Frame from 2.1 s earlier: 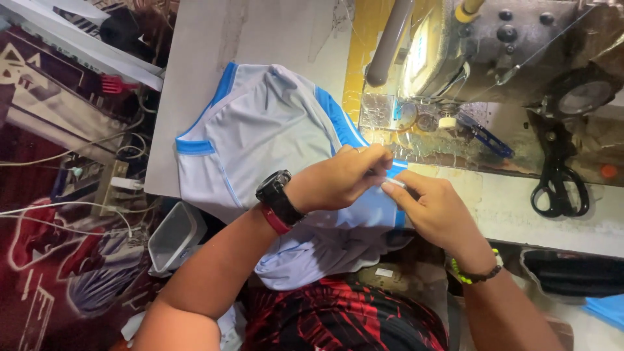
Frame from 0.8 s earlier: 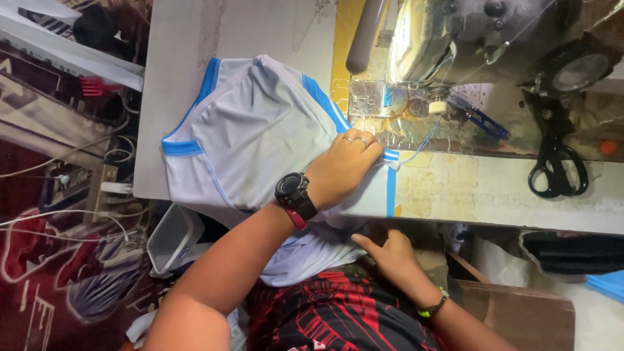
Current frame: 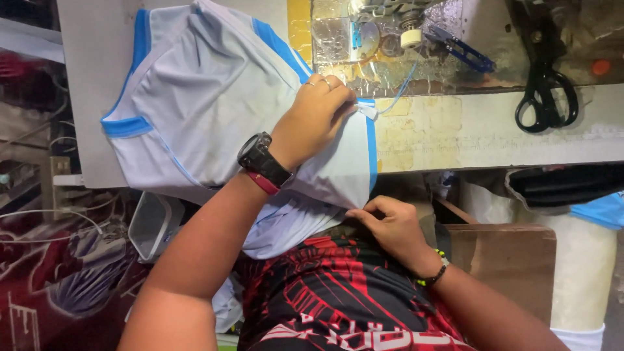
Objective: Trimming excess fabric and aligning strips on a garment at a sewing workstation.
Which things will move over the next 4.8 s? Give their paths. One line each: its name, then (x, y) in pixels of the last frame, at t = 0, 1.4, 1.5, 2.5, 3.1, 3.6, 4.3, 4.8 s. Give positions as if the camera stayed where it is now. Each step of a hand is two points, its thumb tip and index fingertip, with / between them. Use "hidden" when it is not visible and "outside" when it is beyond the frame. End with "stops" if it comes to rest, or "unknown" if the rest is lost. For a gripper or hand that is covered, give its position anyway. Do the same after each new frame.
white jersey with blue trim: (239, 122) (234, 114) (236, 111) (223, 85) (220, 91) stops
left hand: (354, 106)/(350, 104) (356, 99)/(359, 102) (358, 99)/(360, 101) (356, 83)/(344, 35) (359, 75)/(348, 28) (358, 82)/(347, 36) (356, 88)/(346, 40) (359, 70)/(349, 15)
right hand: (349, 211)/(361, 214) (382, 214)/(377, 204) (377, 154)/(378, 144) (356, 97)/(356, 58) (592, 85)/outside (576, 92)/(602, 65) (585, 90)/outside (581, 98)/outside

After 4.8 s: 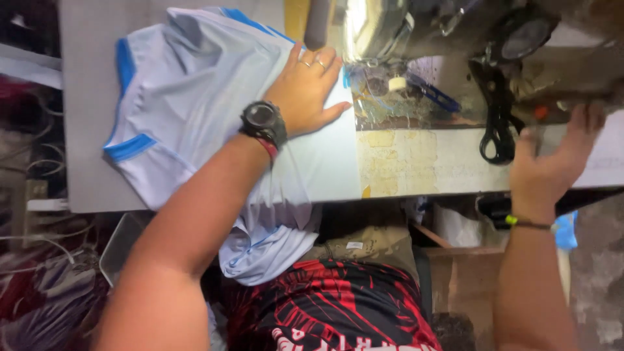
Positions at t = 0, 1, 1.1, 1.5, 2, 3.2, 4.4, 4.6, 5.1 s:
white jersey with blue trim: (219, 117) (215, 117) (220, 122) (222, 127) (207, 134) (208, 136) (183, 124) (178, 125) (182, 129)
left hand: (349, 103)/(340, 57) (276, 185)/(255, 161) (330, 249)/(308, 228) (315, 242)/(313, 240) (266, 234)/(264, 225) (116, 130)/(116, 126) (219, 164)/(223, 168) (231, 182)/(232, 175) (236, 194)/(243, 185)
right hand: (528, 132)/(567, 113) (323, 226)/(325, 228) (319, 231)/(322, 236) (313, 234)/(327, 237) (310, 235)/(318, 234) unknown

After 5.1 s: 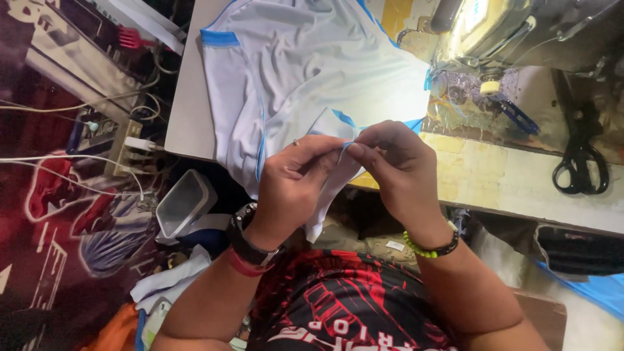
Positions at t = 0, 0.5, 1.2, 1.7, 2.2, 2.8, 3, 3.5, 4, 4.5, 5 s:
white jersey with blue trim: (307, 86) (307, 86) (304, 117) (324, 104) (337, 129) (320, 97) (322, 91) (327, 67) (300, 70) (331, 104) (324, 88)
left hand: (337, 150)/(345, 144) (329, 160)/(325, 153) outside (99, 333)/(134, 316) unknown
right hand: (356, 145)/(357, 139) (341, 155)/(336, 152) (387, 156)/(383, 147) (410, 139)/(409, 138) (413, 212)/(402, 207) (409, 214)/(404, 206) (410, 200)/(403, 195) (426, 146)/(413, 141) (438, 102)/(425, 100) (423, 168)/(410, 157) (411, 177)/(405, 173)

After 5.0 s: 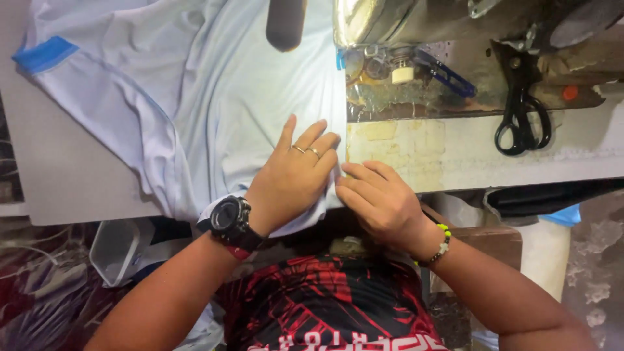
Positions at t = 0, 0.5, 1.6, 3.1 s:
white jersey with blue trim: (205, 107) (196, 78) (186, 104) (188, 52)
left hand: (331, 162)/(330, 160) (326, 96)/(324, 93) (337, 166)/(342, 157) (339, 124)/(344, 117)
right hand: (340, 196)/(334, 188) (341, 124)/(337, 120) (365, 178)/(350, 179) (341, 126)/(343, 116)

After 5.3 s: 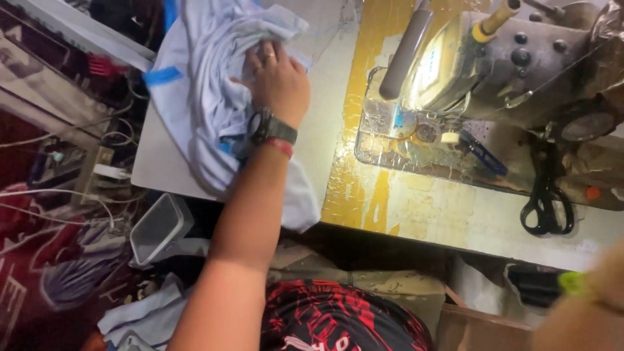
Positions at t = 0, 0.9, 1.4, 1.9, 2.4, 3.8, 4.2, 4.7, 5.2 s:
white jersey with blue trim: (222, 102) (209, 100) (258, 165) (223, 157) (231, 156) (206, 158) (224, 149) (238, 178) (261, 211)
large black scissors: (546, 185) (546, 185) (546, 185) (540, 199) (523, 282) (330, 224) (485, 237) (539, 195) (539, 214)
blue thread snips: (484, 154) (315, 117) (517, 147) stops
left hand: (295, 63)/(281, 45) (278, 103)/(273, 106) (352, 195)/(351, 171) (307, 141)/(276, 113) (361, 148)/(364, 118) (290, 165)/(285, 150) (350, 283)/(353, 286) (262, 99)/(225, 70) (326, 218)/(309, 193)
right hand: (572, 197)/(579, 198) (314, 134)/(327, 142) (500, 174)/(525, 151) (529, 231)/(550, 217) (497, 316)/(503, 319) (356, 271)/(364, 276) (471, 278)/(480, 292) (513, 217)/(540, 211) (330, 200)/(327, 189)

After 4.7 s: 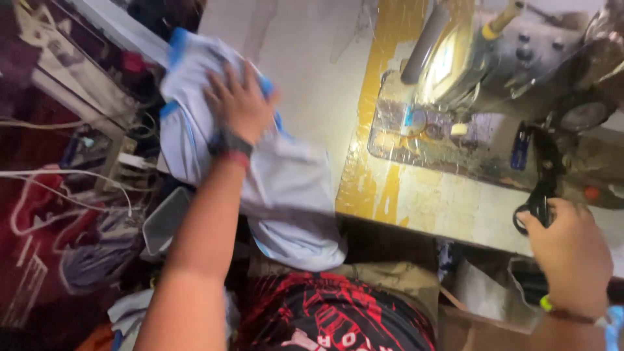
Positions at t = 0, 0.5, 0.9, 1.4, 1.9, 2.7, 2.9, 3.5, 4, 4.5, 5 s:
white jersey with blue trim: (258, 166) (282, 195) (294, 268) (309, 242) (302, 262) (309, 241) (306, 241) (315, 259) (322, 255) (324, 262) (319, 263)
left hand: (283, 95)/(251, 65) (343, 202)/(328, 179) (273, 278)/(277, 277) (318, 230)/(321, 231) (298, 286)/(300, 254) (277, 200)/(277, 191) (282, 195)/(278, 189) (333, 259)/(328, 248) (336, 227)/(338, 228) (341, 230)/(348, 226) (333, 235)/(337, 232)
right hand: (518, 211)/(544, 207) (345, 188)/(343, 178) (315, 328)/(338, 314) (330, 259)/(330, 239) (324, 262)/(318, 258) (344, 223)/(350, 215) (342, 220)/(349, 215) (336, 264)/(341, 253) (339, 240)/(340, 235) (334, 242)/(334, 241) (325, 247)/(325, 245)

